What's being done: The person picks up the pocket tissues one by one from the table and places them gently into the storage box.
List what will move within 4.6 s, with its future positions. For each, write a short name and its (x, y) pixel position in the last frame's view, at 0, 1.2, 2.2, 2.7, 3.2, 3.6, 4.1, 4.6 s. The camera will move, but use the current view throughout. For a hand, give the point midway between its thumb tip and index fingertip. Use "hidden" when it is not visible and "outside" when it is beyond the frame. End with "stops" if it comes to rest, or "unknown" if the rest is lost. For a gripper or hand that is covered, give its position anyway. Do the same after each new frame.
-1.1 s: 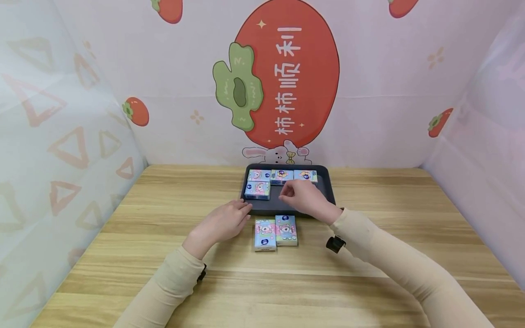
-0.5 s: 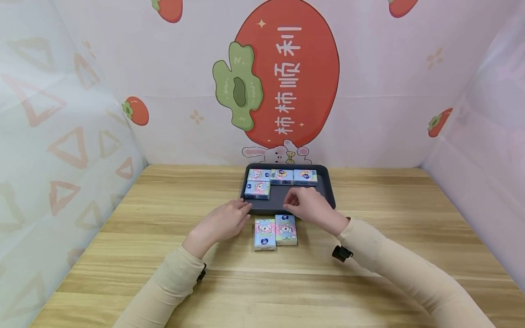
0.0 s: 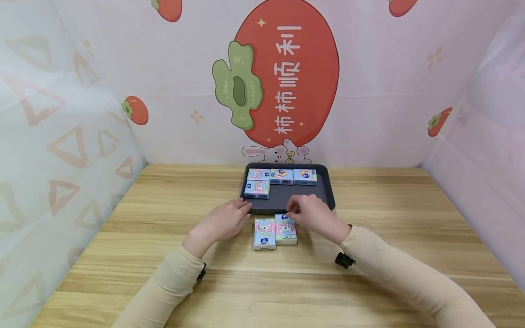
right hand: (284, 216) (284, 226) (282, 232) (282, 232) (282, 232) (279, 232) (277, 233) (279, 226)

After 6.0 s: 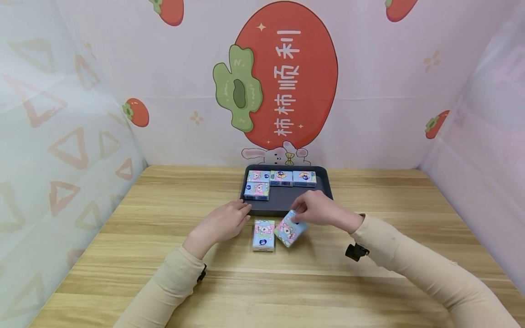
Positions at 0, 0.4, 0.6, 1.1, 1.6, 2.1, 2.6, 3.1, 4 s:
blue cartoon pocket tissue pack: (290, 229) (290, 222) (289, 219) (288, 211) (287, 202) (287, 196) (286, 192) (285, 189) (283, 187)
right hand: (288, 218) (288, 211) (289, 209) (290, 202) (290, 195) (291, 189) (290, 185) (288, 183) (287, 181)

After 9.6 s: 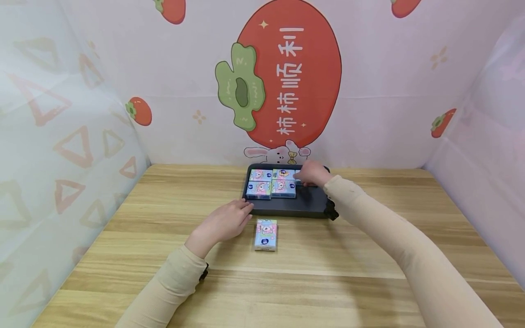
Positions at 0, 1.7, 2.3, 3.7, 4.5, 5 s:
right hand: (294, 180) (283, 198) (276, 209) (261, 227) stops

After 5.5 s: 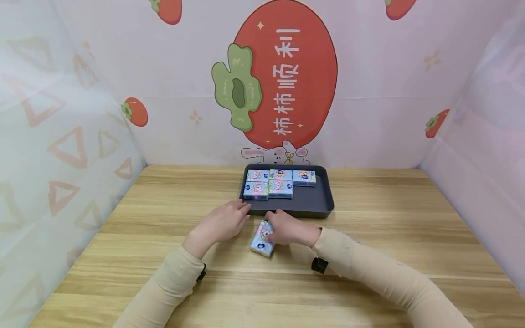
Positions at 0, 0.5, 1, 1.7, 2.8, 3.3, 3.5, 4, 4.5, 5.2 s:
blue cartoon pocket tissue pack: (264, 238) (265, 241) (268, 241) (275, 237) (287, 217) (290, 208) (292, 204) (298, 198) (303, 193) (307, 189)
right hand: (261, 231) (261, 235) (265, 232) (273, 225) (287, 207) (291, 199) (293, 196) (299, 189) (305, 183) (311, 180)

